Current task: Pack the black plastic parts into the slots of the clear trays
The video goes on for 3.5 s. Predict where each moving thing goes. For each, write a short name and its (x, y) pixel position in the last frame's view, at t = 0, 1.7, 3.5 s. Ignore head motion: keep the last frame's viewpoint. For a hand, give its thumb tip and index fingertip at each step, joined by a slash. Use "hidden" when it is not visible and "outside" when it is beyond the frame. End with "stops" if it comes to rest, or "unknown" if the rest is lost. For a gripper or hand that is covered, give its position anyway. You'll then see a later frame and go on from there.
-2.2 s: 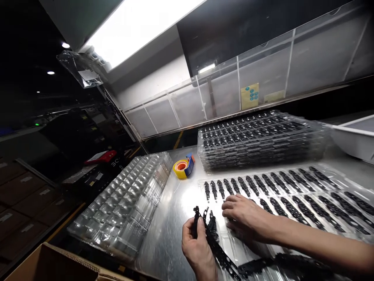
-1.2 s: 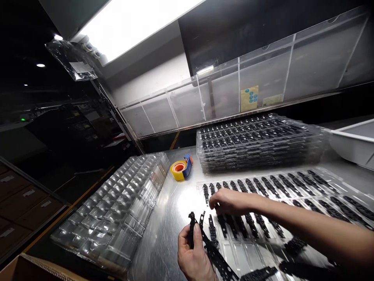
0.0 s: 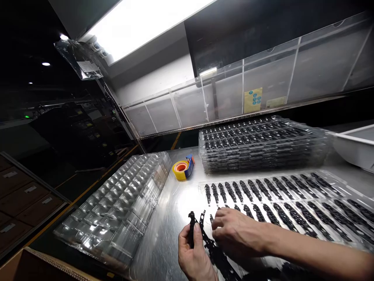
bunch of black plastic parts: (210, 248) (207, 241) outside
left hand: (193, 224)/(189, 225) (197, 225)/(197, 226) outside
right hand: (221, 239)/(222, 242) (208, 217)/(206, 214) outside

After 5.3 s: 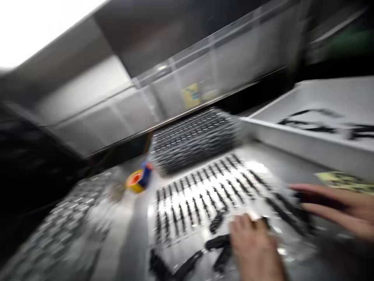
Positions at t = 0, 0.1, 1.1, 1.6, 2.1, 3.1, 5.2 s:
black plastic part: hidden hidden (265, 232) (286, 216) (272, 221) (272, 226) (272, 226)
black plastic part: (218, 221) (218, 221) (218, 221) (218, 221) (218, 221) (228, 219) hidden
black plastic part: (218, 242) (218, 242) (229, 225) (224, 235) (224, 235) (243, 244) (250, 243)
left hand: (270, 234)/(269, 230) (272, 232)/(272, 230) (218, 214)/(210, 214) (272, 242)/(285, 247) (268, 241)/(280, 240) (220, 227)/(226, 227) unknown

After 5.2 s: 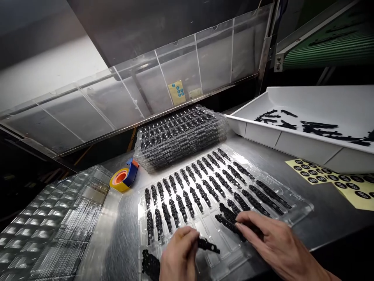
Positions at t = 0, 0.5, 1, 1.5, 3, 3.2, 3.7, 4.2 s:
black plastic part: (229, 226) (221, 219) (193, 229) stops
black plastic part: hidden (217, 235) (199, 250) (185, 233) stops
black plastic part: hidden hidden (190, 253) (198, 249) (179, 256) (187, 257) (179, 244) (190, 243)
black plastic part: hidden hidden hidden hidden (173, 271) (168, 263) (169, 263) (180, 251)
right hand: (239, 225)/(237, 227) (234, 229)/(226, 231) (217, 265)/(208, 264) (210, 257)/(200, 247) (191, 264)/(181, 252) (190, 258)/(183, 258) (189, 258)/(185, 260) (206, 240)/(198, 244)

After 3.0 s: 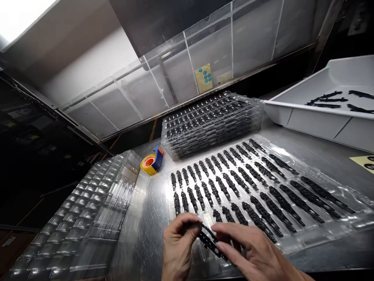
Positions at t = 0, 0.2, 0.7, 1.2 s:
black plastic part: (210, 233) (218, 236) (206, 224) (219, 226)
black plastic part: (207, 244) (199, 237) (199, 238) (208, 230)
left hand: (199, 225)/(199, 225) (195, 226)/(196, 219) (188, 220)/(195, 210) (188, 215)/(191, 200)
right hand: (223, 243)/(212, 231) (221, 238)/(214, 236) (216, 239)/(212, 240) (236, 226)/(227, 228)

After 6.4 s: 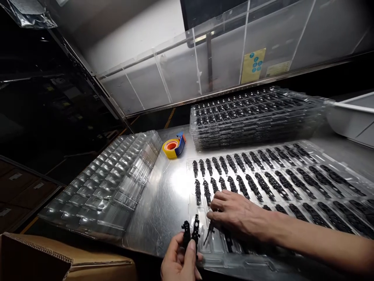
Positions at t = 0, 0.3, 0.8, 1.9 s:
black plastic part: (209, 233) (212, 234) (218, 237) (218, 237)
black plastic part: (196, 230) (198, 220) (204, 227) (204, 215)
black plastic part: (186, 234) (190, 225) (197, 224) (185, 230)
left hand: (193, 236)/(187, 234) (192, 226)/(193, 227) (193, 228)/(198, 229) (195, 230)/(194, 233)
right hand: (217, 219)/(215, 222) (217, 221)/(217, 223) (220, 230)/(216, 227) (208, 216)/(204, 219)

